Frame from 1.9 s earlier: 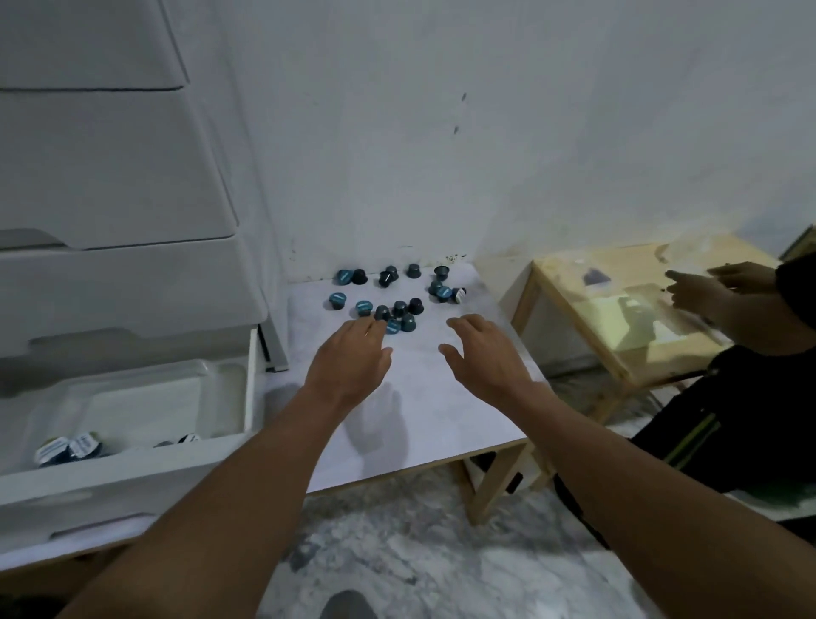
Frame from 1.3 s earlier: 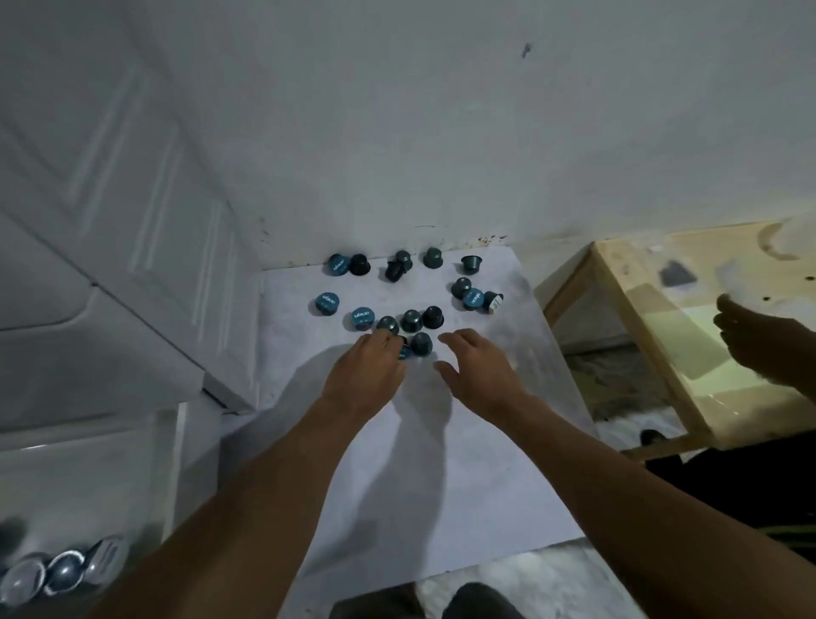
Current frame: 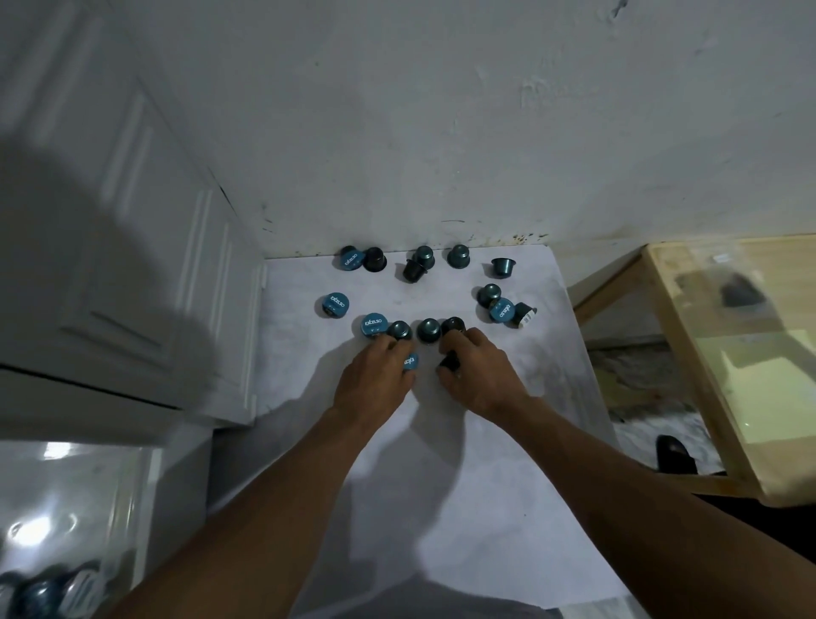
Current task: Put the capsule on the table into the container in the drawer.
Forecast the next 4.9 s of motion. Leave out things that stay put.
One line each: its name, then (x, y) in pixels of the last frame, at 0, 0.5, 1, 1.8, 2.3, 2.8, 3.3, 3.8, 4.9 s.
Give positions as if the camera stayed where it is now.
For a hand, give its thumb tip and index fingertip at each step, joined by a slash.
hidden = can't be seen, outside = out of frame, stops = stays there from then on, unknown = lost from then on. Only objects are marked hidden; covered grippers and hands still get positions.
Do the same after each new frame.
teal capsule with blue lid: (409, 362) (403, 382) (356, 510) outside outside outside outside outside outside
dark capsule with white lid: (450, 361) (451, 368) (441, 450) outside outside outside (26, 524) (25, 534) outside
left hand: (412, 365)/(409, 340) (412, 385)/(401, 350) (374, 523)/(347, 475) outside outside outside outside outside outside
right hand: (440, 366)/(444, 351) (444, 384)/(452, 370) (439, 476)/(431, 432) outside outside outside (16, 561)/(17, 509) (7, 546)/(24, 506) (1, 529)/(15, 495)

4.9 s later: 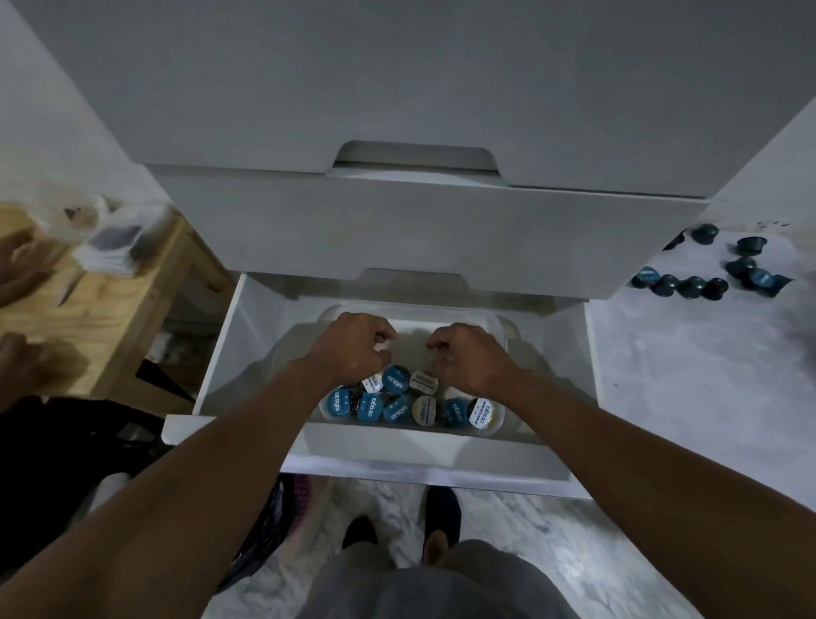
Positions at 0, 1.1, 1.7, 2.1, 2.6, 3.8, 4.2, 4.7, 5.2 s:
dark capsule with white lid: (690, 287) (690, 287) (690, 287) (690, 287) (695, 288) (748, 287) (808, 349) (732, 425) (485, 467)
dark capsule with blue lid: (714, 288) (714, 288) (714, 288) (714, 288) (714, 289) (791, 290) outside (790, 383) (564, 417)
left hand: (391, 355)/(394, 334) (656, 414)/(651, 375) outside/(809, 325) (780, 315)/(763, 280) (709, 286)/(707, 272) (779, 292)/(775, 269) outside (796, 442)/(762, 424) (530, 494)/(483, 446)
right hand: (433, 359)/(427, 342) (766, 427)/(789, 378) outside outside (740, 285)/(729, 273) outside/(806, 267) outside outside (576, 467)/(579, 409)

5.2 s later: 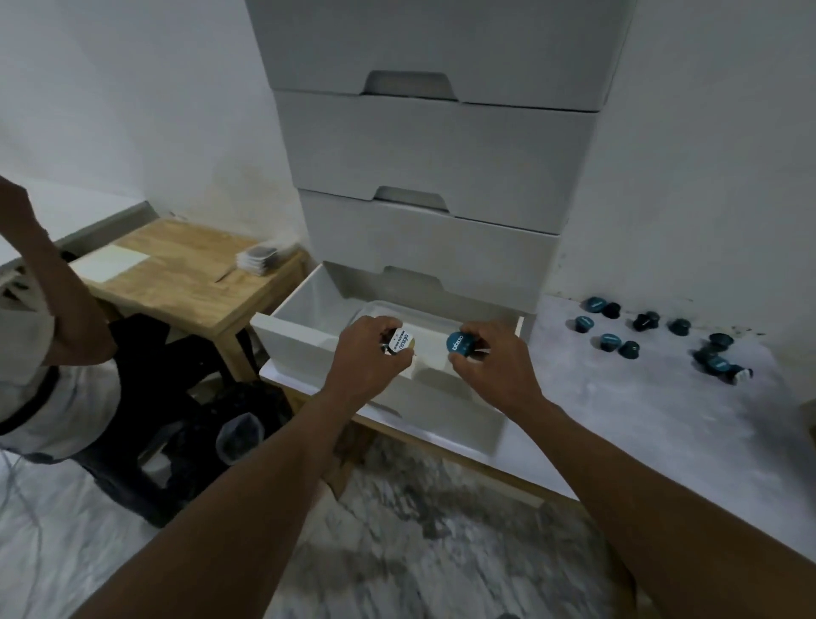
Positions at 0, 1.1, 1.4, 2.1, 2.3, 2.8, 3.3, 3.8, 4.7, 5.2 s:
dark capsule with white lid: (399, 340) (418, 329) (423, 335) (424, 353) (424, 359) stops
dark capsule with blue lid: (460, 343) (444, 343) (445, 350) (445, 358) (443, 365) stops
left hand: (412, 346)/(399, 322) (417, 337)/(426, 321) (420, 343)/(431, 329) (423, 346)/(431, 344) (420, 351)/(428, 350) (420, 336)/(429, 334) (403, 308)/(404, 295) (429, 302)/(433, 288) (695, 332)/(682, 319) (653, 305)/(644, 295)
right hand: (450, 356)/(463, 329) (437, 347)/(441, 338) (437, 348)/(441, 340) (445, 350)/(442, 346) (440, 353)/(440, 352) (443, 342)/(442, 345) (449, 325)/(457, 319) (497, 324)/(516, 309) (764, 356)/(777, 351) (701, 328)/(709, 317)

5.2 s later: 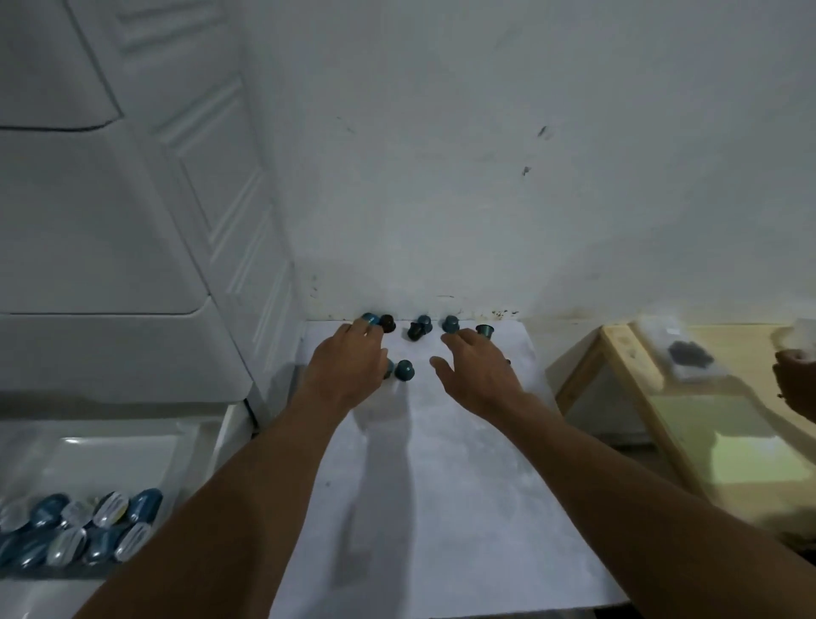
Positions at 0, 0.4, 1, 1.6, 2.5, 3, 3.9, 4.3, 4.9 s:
teal capsule with blue lid: (388, 369) (388, 369) (390, 367) (391, 353) (142, 494) outside (1, 452) (31, 456) (31, 458)
teal capsule with blue lid: (404, 370) (404, 370) (402, 364) (425, 355) (231, 472) outside (59, 452) stops
left hand: (383, 343)/(376, 329) (383, 348)/(383, 334) (388, 360)/(389, 347) (398, 358)/(392, 330) (154, 524)/(140, 475) outside outside/(12, 431) (19, 466)/(45, 437) (19, 462)/(48, 437)
right hand: (435, 356)/(445, 335) (405, 351)/(408, 342) (400, 359)/(403, 360) (423, 363)/(415, 340) (226, 496)/(231, 453) (6, 551)/(5, 499) (60, 468)/(63, 440) (60, 470)/(66, 446) (69, 459)/(76, 437)

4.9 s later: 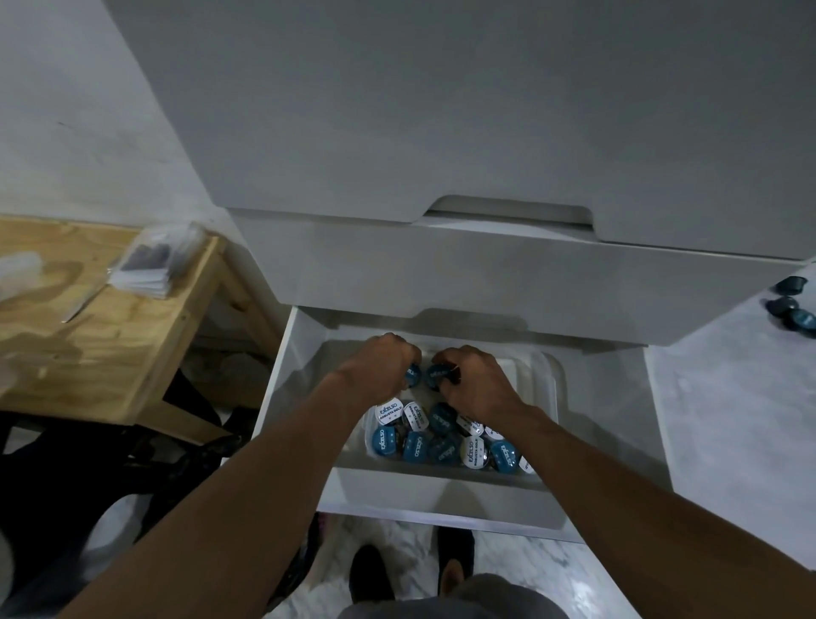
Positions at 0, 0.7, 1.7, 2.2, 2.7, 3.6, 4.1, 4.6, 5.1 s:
teal capsule with blue lid: (413, 375) (403, 385) (388, 379) (381, 376) stops
teal capsule with blue lid: (440, 375) (426, 382) (412, 379) stops
teal capsule with blue lid: (802, 319) (802, 319) (802, 319) (802, 319) (802, 319) (802, 319) (805, 324) (798, 324) outside
dark capsule with white lid: (813, 325) (813, 325) (813, 325) (813, 325) (813, 325) (813, 325) outside (814, 331) outside
left hand: (407, 378)/(416, 356) (397, 383)/(399, 367) (416, 380)/(405, 351) (579, 511)/(584, 483) outside outside (811, 324)/(813, 301) (807, 329)/(808, 300) outside
right hand: (445, 380)/(435, 358) (425, 385)/(419, 365) (477, 377)/(483, 345) (735, 542)/(761, 483) outside outside outside outside outside

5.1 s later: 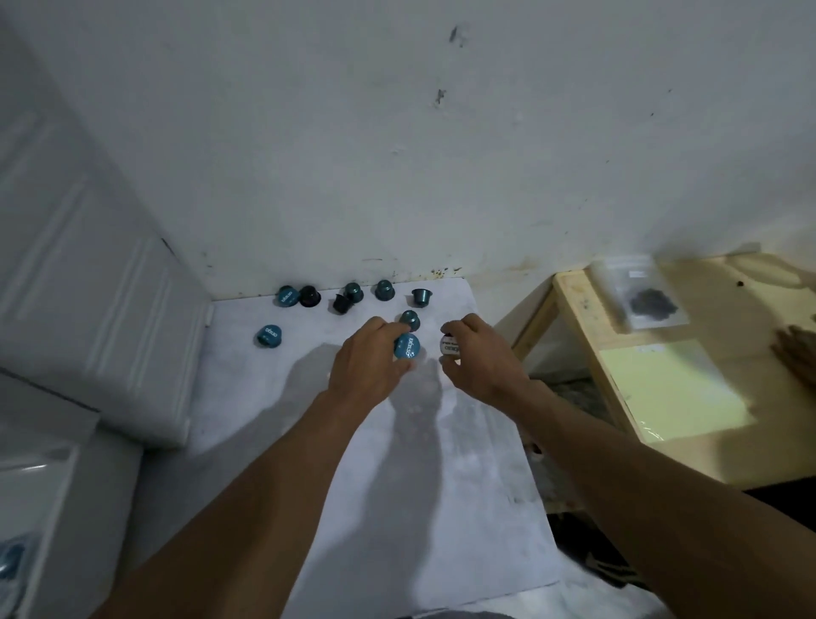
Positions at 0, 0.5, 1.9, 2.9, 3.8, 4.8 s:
teal capsule with blue lid: (407, 346) (379, 400) outside outside outside outside
dark capsule with white lid: (450, 346) (436, 375) outside outside outside outside
left hand: (414, 361)/(404, 325) (405, 426)/(374, 380) outside outside outside outside
right hand: (441, 354)/(443, 323) (425, 408)/(428, 361) outside outside outside outside

